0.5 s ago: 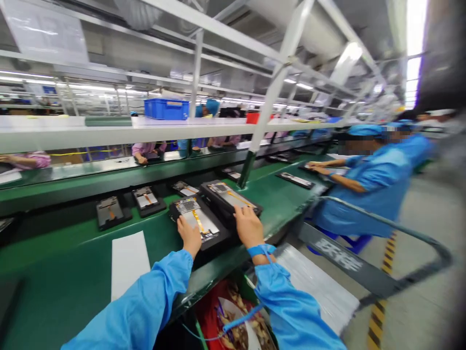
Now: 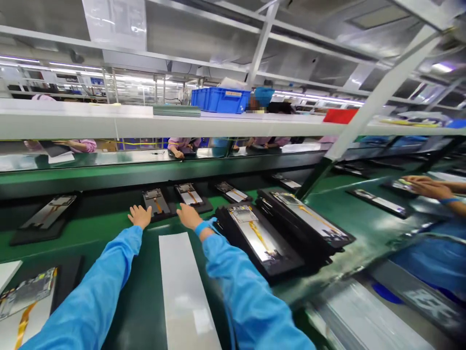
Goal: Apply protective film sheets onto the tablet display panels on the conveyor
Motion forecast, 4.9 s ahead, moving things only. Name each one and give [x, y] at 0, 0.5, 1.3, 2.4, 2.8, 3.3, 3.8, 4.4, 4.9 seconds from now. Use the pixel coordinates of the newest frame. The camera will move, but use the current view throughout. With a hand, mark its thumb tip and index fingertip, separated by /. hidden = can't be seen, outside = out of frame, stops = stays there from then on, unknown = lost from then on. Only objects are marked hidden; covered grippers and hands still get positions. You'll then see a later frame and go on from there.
tablet display panel with orange ribbon on black tray: [156, 202] [153, 205] [100, 330] stops
left hand: [151, 208]/[144, 205] [145, 213]/[134, 204] outside/[143, 349] outside/[188, 342] outside/[187, 342] outside/[187, 343] outside [75, 343]/[98, 313] [81, 335]/[100, 306]
right hand: [179, 211]/[179, 208] [165, 229]/[172, 219] outside [204, 345]/[197, 337] [203, 344]/[198, 340] [203, 342]/[201, 346] [122, 306]/[129, 292] [99, 301]/[102, 291] [101, 300]/[101, 292]

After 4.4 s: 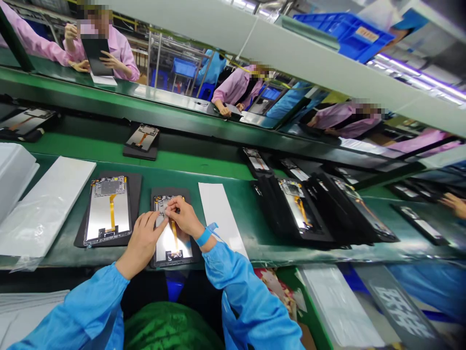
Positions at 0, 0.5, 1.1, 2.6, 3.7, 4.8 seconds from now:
flat silver battery with black edge: hidden hidden hidden [5, 221] [230, 272] [245, 292]
left hand: [154, 231]/[167, 219] [157, 228]/[167, 216] [162, 227]/[168, 217] outside unknown
right hand: [167, 212]/[169, 207] [167, 212]/[168, 207] [168, 208]/[170, 204] [165, 272]/[157, 262] [264, 285]/[262, 284] [277, 282]/[272, 280]

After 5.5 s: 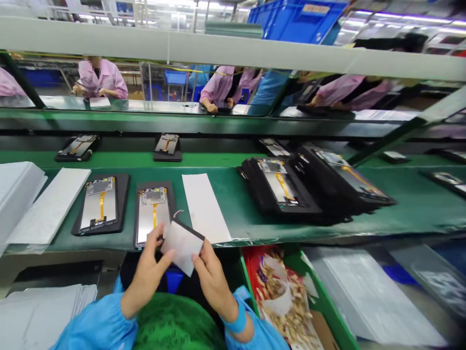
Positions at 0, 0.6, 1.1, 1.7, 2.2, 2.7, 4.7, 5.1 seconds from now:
tablet display panel with orange ribbon on black tray: [167, 146] [167, 146] [167, 146] [167, 146] [167, 146] [167, 146] [189, 151] [163, 217]
flat silver battery with black edge: [182, 246] [124, 235] [148, 222] [153, 219] [153, 219] [153, 220] hidden hidden
left hand: [174, 249]/[169, 226] [114, 229]/[116, 220] [141, 219]/[138, 209] [148, 220]/[143, 210] [144, 221]/[144, 211] [143, 221]/[147, 213] [188, 146]/[178, 142] unknown
right hand: [189, 253]/[187, 233] [154, 210]/[156, 212] [165, 198]/[160, 196] [168, 232]/[162, 219] [168, 230]/[164, 220] [168, 230]/[164, 222] [201, 166]/[207, 166] [181, 256]/[188, 233]

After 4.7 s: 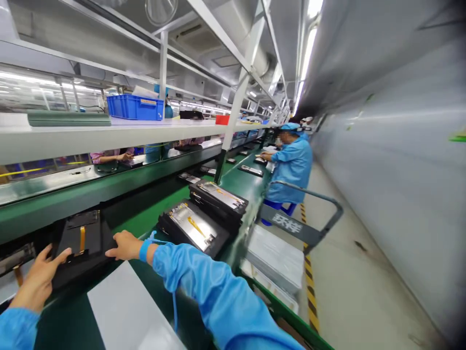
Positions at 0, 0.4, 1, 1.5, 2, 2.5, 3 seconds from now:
tablet display panel with orange ribbon on black tray: [82, 243] outside outside stops
right hand: [104, 261]/[113, 253] outside outside outside outside outside outside

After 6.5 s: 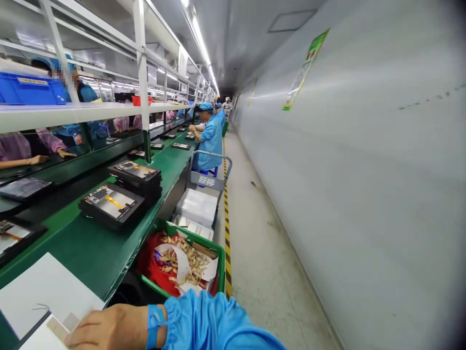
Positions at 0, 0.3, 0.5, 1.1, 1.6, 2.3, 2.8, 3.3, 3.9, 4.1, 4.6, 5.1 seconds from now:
flat silver battery with black edge: [47, 335] outside outside outside outside outside outside outside outside stops
right hand: outside outside [65, 331]/[59, 341] outside outside outside outside outside outside outside outside outside

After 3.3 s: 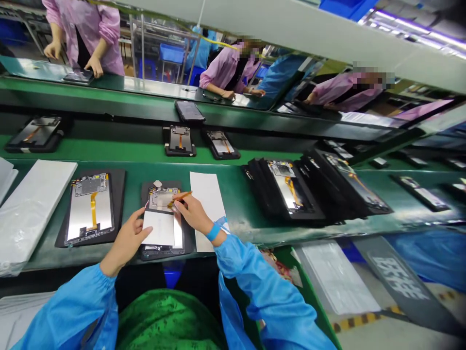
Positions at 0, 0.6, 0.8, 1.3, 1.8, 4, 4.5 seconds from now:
tablet display panel with orange ribbon on black tray: [180, 139] [180, 139] [180, 139] [180, 139] [180, 139] [210, 146] [166, 233]
flat silver battery with black edge: [158, 227] [162, 225] [162, 224] [162, 225] [162, 224] [160, 145] [160, 145]
left hand: [155, 226]/[147, 209] [156, 224]/[152, 214] [153, 224]/[152, 213] [152, 224]/[154, 211] [153, 223]/[154, 212] [195, 150]/[186, 145] [144, 239]/[131, 220]
right hand: [179, 204]/[175, 203] [179, 241]/[173, 229] [178, 240]/[173, 229] [178, 241]/[173, 229] [177, 241]/[173, 230] [218, 170]/[221, 160] [175, 259]/[179, 231]

